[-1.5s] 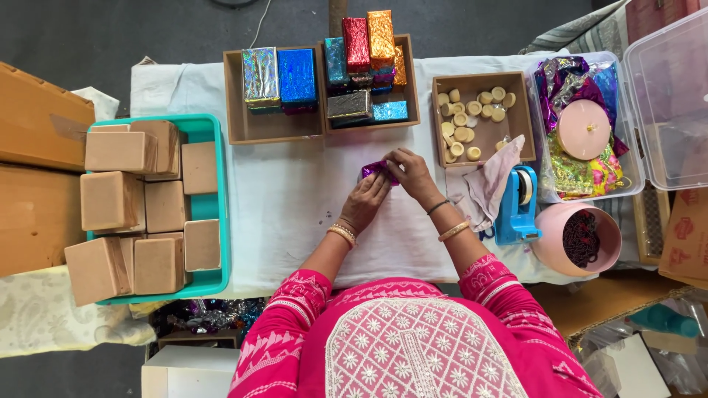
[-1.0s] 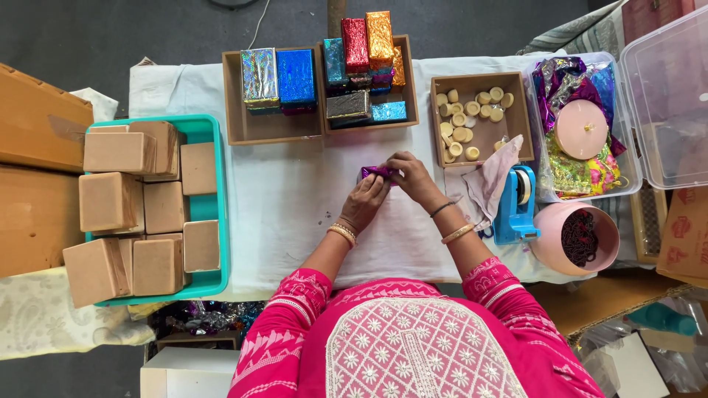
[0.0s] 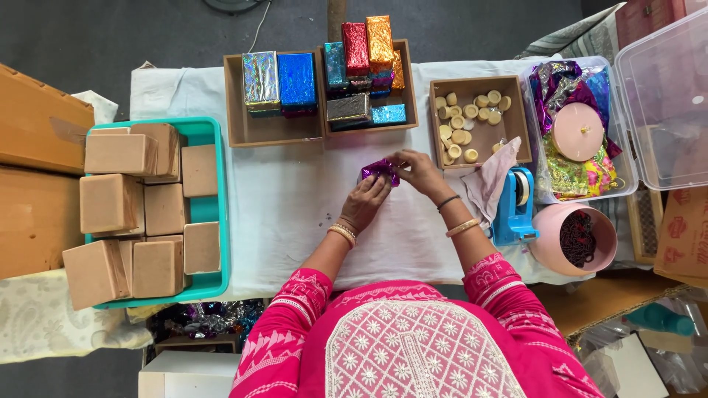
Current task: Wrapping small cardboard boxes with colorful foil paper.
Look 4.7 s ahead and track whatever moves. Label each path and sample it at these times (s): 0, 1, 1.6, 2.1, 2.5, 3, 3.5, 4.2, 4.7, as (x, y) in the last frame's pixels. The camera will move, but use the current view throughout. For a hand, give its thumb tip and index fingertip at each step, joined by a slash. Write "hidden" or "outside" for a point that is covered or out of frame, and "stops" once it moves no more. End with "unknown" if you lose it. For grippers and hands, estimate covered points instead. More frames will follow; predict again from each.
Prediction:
left hand: (380, 191)/(389, 178) (379, 191)/(386, 175) (380, 190)/(387, 177) (378, 195)/(385, 186) (371, 183)/(376, 168) (372, 186)/(377, 174) (377, 184)/(381, 164) stops
right hand: (391, 168)/(386, 157) (384, 164)/(383, 159) (386, 178)/(380, 162) (388, 185)/(384, 176) (392, 187)/(380, 173) (395, 188)/(385, 170) (390, 183)/(387, 176) (388, 184)/(388, 171) (390, 178)/(387, 168)

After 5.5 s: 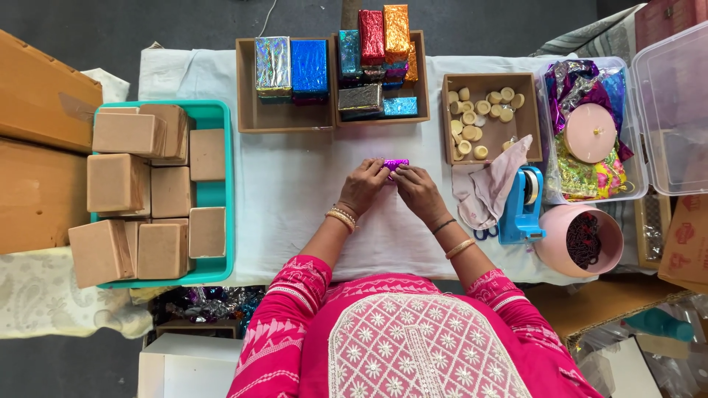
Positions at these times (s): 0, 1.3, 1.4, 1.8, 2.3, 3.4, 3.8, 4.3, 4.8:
small box wrapped in purple foil: (395, 168) (392, 169) (391, 168) (391, 171) (387, 164) (377, 176) (387, 170) (380, 165) (378, 165)
left hand: (387, 178)/(386, 171) (386, 176)/(383, 168) (387, 176)/(384, 167) (388, 179)/(387, 163) (385, 176)/(382, 158) (371, 185)/(371, 168) (380, 179)/(382, 159) (372, 176)/(374, 154) (376, 175)/(374, 144)
right hand: (398, 184)/(393, 173) (393, 178)/(391, 159) (389, 179)/(391, 161) (389, 180)/(390, 159) (381, 180)/(387, 160) (406, 193)/(408, 167) (518, 228)/(523, 217) (500, 214)/(500, 205) (393, 177)/(399, 145)

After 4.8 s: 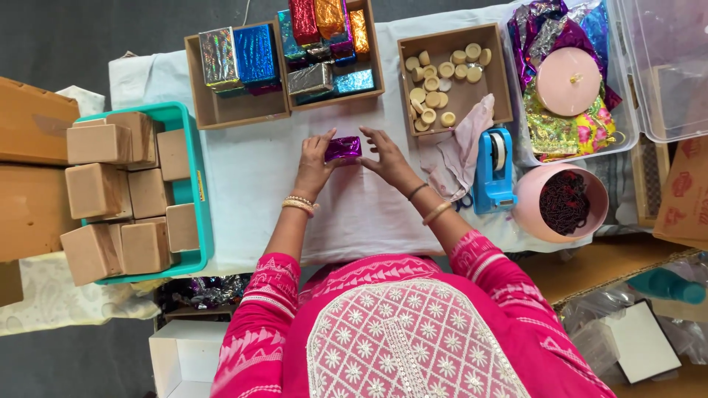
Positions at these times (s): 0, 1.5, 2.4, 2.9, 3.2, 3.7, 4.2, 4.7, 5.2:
left hand: (343, 160)/(335, 128) (337, 150)/(335, 139) (336, 151)/(335, 140) (335, 153)/(334, 140) (336, 152)/(335, 140) (337, 152)/(336, 141) (327, 146)/(320, 146) (325, 132)/(320, 127) (322, 151)/(315, 142)
right hand: (358, 161)/(360, 126) (346, 138)/(359, 118) (353, 118)/(351, 112) (349, 110)/(346, 104) (349, 132)/(345, 110) (341, 174)/(340, 168) (344, 165)/(334, 150) stops

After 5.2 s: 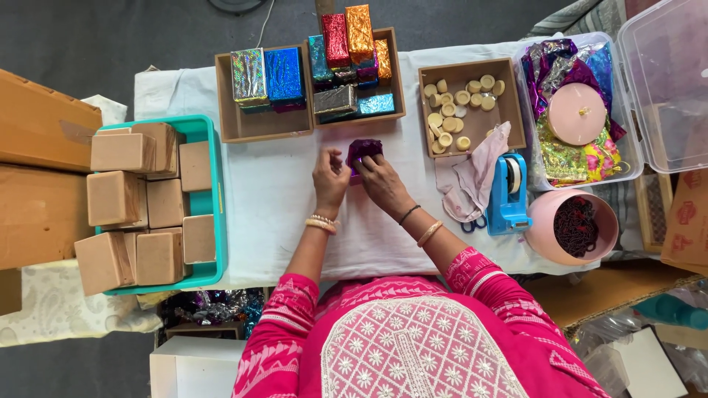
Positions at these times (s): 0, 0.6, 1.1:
left hand: (346, 164)/(340, 155) (353, 169)/(350, 167) (360, 178)/(358, 163)

